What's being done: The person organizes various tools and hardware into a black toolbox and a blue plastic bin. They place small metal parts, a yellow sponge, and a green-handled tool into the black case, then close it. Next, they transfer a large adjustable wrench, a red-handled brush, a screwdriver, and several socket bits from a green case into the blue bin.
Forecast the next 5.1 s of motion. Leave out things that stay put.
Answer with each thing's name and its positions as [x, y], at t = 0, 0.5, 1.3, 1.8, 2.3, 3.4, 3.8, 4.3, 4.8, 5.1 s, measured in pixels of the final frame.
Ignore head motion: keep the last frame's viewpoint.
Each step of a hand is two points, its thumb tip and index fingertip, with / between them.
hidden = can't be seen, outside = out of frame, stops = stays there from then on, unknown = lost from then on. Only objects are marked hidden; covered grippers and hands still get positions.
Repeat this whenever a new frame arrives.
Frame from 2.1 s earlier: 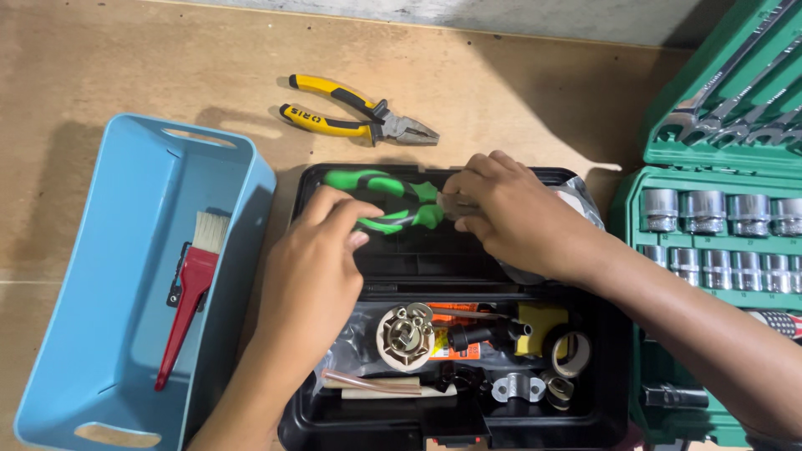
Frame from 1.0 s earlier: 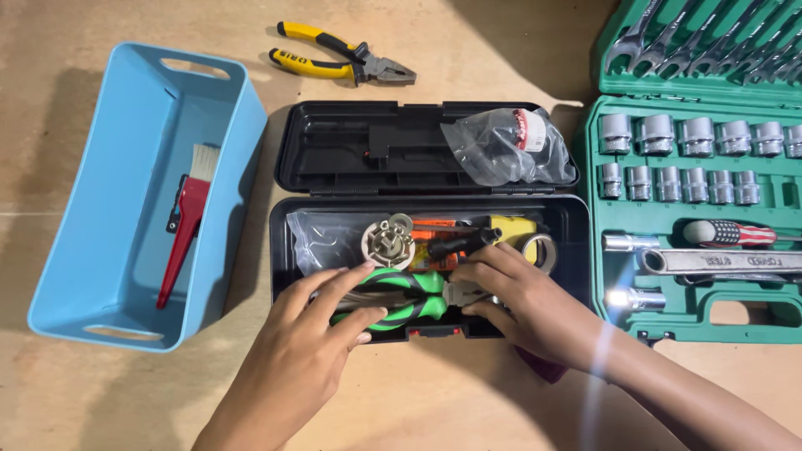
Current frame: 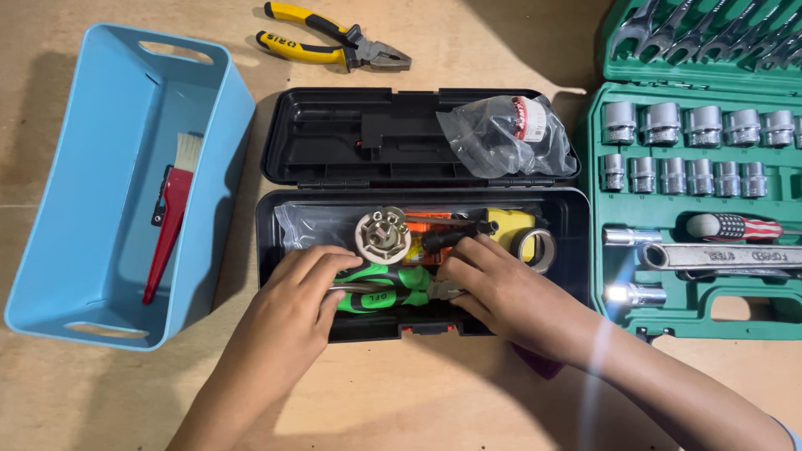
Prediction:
green-handled pliers: [395, 287] [329, 265] stops
yellow-handled pliers: [337, 44] [337, 44] [337, 44] [338, 45] [338, 50] [406, 274] [408, 274] [348, 256] stops
clear plastic bag with a part: [505, 135] [505, 135] [505, 135] [505, 135] [505, 135] [505, 135] [505, 135] [505, 135] [493, 116] [505, 104]
left hand: [343, 297]/[352, 262] [341, 278]/[353, 240] [294, 60]/outside [292, 71]/[325, 20] [299, 107]/[322, 19] [374, 306]/[399, 247] [390, 305]/[396, 240] [456, 191]/[471, 148] [479, 187]/[493, 147] [484, 190]/[508, 138]
right hand: [457, 304]/[446, 276] [466, 280]/[454, 254] [400, 76]/[381, 40] [394, 74]/[378, 35] [419, 83]/[397, 39] [482, 292]/[464, 257] [497, 272]/[478, 231] [563, 158]/[559, 102] [532, 135]/[527, 104] [551, 122]/[549, 98]

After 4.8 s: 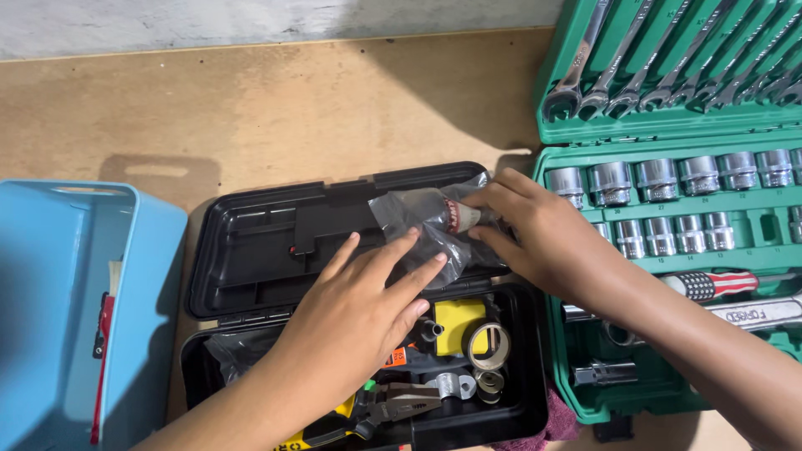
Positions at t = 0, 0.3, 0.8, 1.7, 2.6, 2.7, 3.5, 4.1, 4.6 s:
clear plastic bag with a part: [432, 225] [436, 225] [469, 353] [461, 359] [439, 380] [446, 376] stops
black toolbox with red handle: [363, 316] [363, 316] [363, 316] [363, 316] [363, 316] [363, 316] [363, 316] [385, 299] [382, 285]
left hand: [424, 312]/[435, 262] [425, 327]/[441, 270] [432, 402]/[393, 298] [451, 409]/[441, 333] outside outside [363, 433]/[366, 391] [375, 421]/[377, 392] [377, 399]/[380, 372]
right hand: [479, 236]/[468, 203] [492, 231]/[484, 209] [520, 377]/[509, 376] [481, 390]/[473, 337] [480, 387]/[469, 346] [463, 396]/[445, 360] [497, 255]/[483, 218] [494, 224]/[497, 166] [501, 207]/[507, 151]

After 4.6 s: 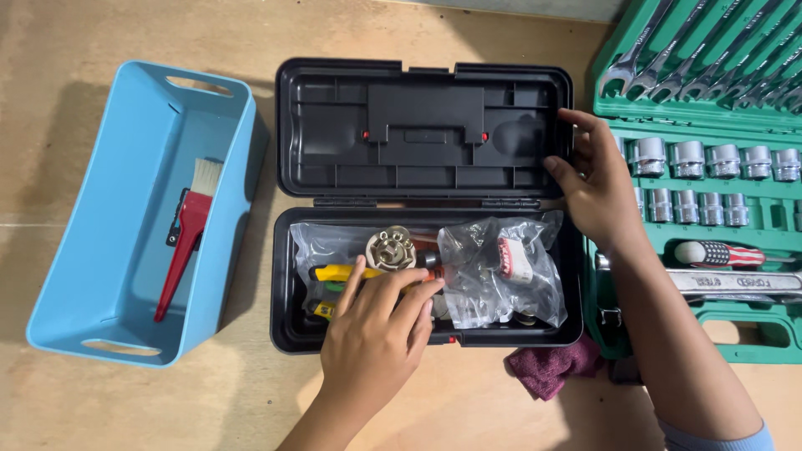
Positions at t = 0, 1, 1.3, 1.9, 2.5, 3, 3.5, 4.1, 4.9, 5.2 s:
black toolbox with red handle: [426, 225] [424, 210] [429, 203] [443, 252] [434, 265] [428, 263] stops
left hand: [428, 306]/[435, 281] [427, 282]/[429, 265] [427, 282]/[429, 267] [409, 340]/[416, 315] [418, 375]/[401, 325] [415, 356]/[411, 337] [418, 354]/[429, 343] [423, 353]/[431, 352] [405, 352]/[410, 316] [399, 339]/[406, 316]
right hand: [546, 164]/[560, 113] [556, 147]/[584, 106] [577, 146]/[574, 109] [611, 253]/[610, 204] [569, 276]/[580, 246] [574, 288]/[575, 250] [598, 285]/[562, 255] [446, 367]/[448, 313] [451, 337]/[442, 310] [443, 344]/[443, 312]

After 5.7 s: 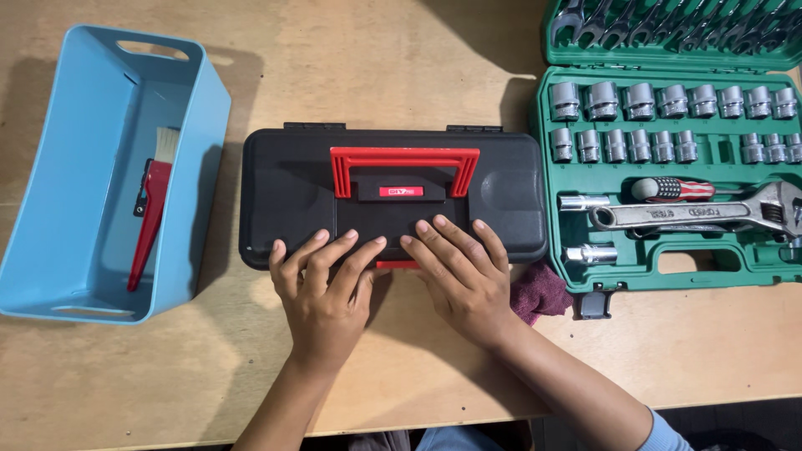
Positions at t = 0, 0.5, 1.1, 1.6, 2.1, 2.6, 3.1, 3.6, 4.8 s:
left hand: [373, 266]/[380, 245] [386, 269]/[380, 244] [354, 254]/[379, 244] [352, 260]/[381, 242] [374, 271]/[378, 245] [386, 268]/[376, 244] [378, 271]/[375, 240] [389, 266]/[378, 242] [395, 274]/[371, 232]
right hand: [419, 263]/[408, 238] [415, 267]/[412, 235] [414, 265]/[412, 235] [418, 257]/[408, 236] [419, 268]/[412, 239] [419, 261]/[413, 232] [424, 265]/[410, 237] [418, 262]/[412, 220] [414, 265]/[410, 231]

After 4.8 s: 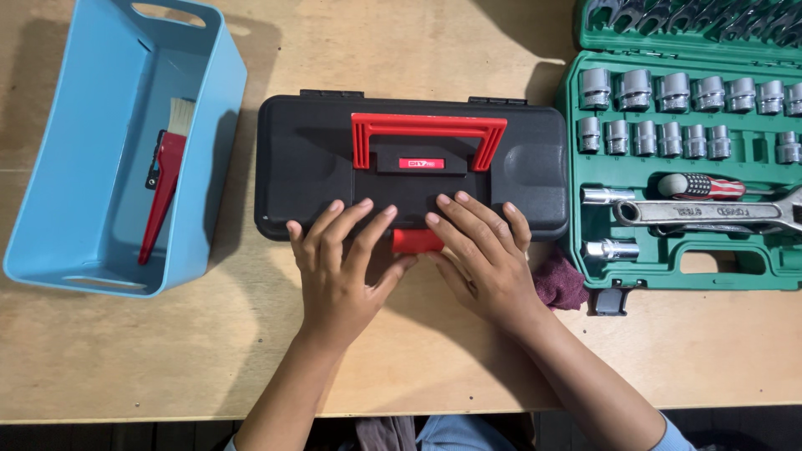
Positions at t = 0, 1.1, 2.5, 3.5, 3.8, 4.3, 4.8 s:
black toolbox with red handle: [412, 170] [409, 139] [406, 138] [398, 7] outside outside outside
left hand: [414, 261]/[393, 216] [421, 218]/[363, 93] [378, 205]/[371, 150] [357, 70]/[364, 6] [341, 64]/outside [343, 43]/outside [285, 147]/[251, 53]
right hand: [434, 252]/[433, 217] [461, 197]/[481, 81] [472, 217]/[459, 173] [467, 82]/[464, 27] [458, 58]/[451, 3] [450, 52]/outside [464, 101]/[460, 49]

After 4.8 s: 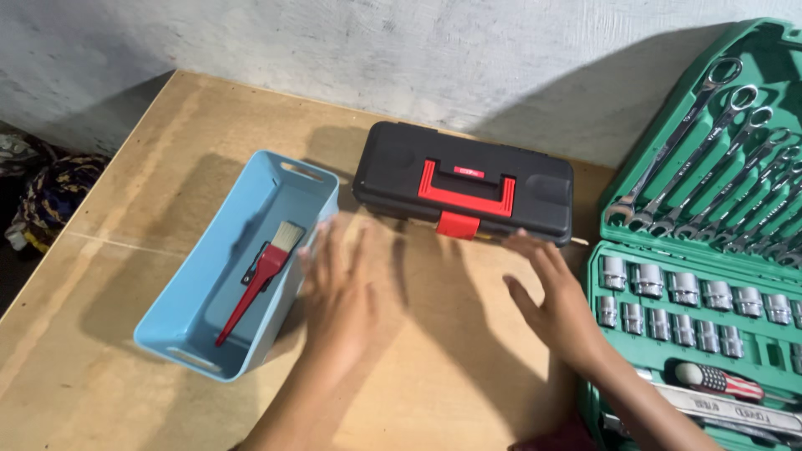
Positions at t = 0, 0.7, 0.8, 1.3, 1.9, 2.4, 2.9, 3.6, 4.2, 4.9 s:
left hand: [367, 287]/[363, 226] [310, 346]/[309, 283] [315, 340]/[317, 283] [491, 382]/[504, 358] [629, 405]/[636, 365] [584, 336]/[568, 296] [587, 341]/[571, 304] [653, 396]/[663, 354] [656, 398]/[660, 357] [670, 407]/[674, 374]
right hand: [508, 281]/[509, 246] [486, 429]/[485, 389] [495, 430]/[494, 391] outside/[539, 445] outside outside/[663, 430] [645, 450]/[660, 426] [682, 409]/[683, 368] [730, 415]/[737, 384] [743, 429]/[737, 392]

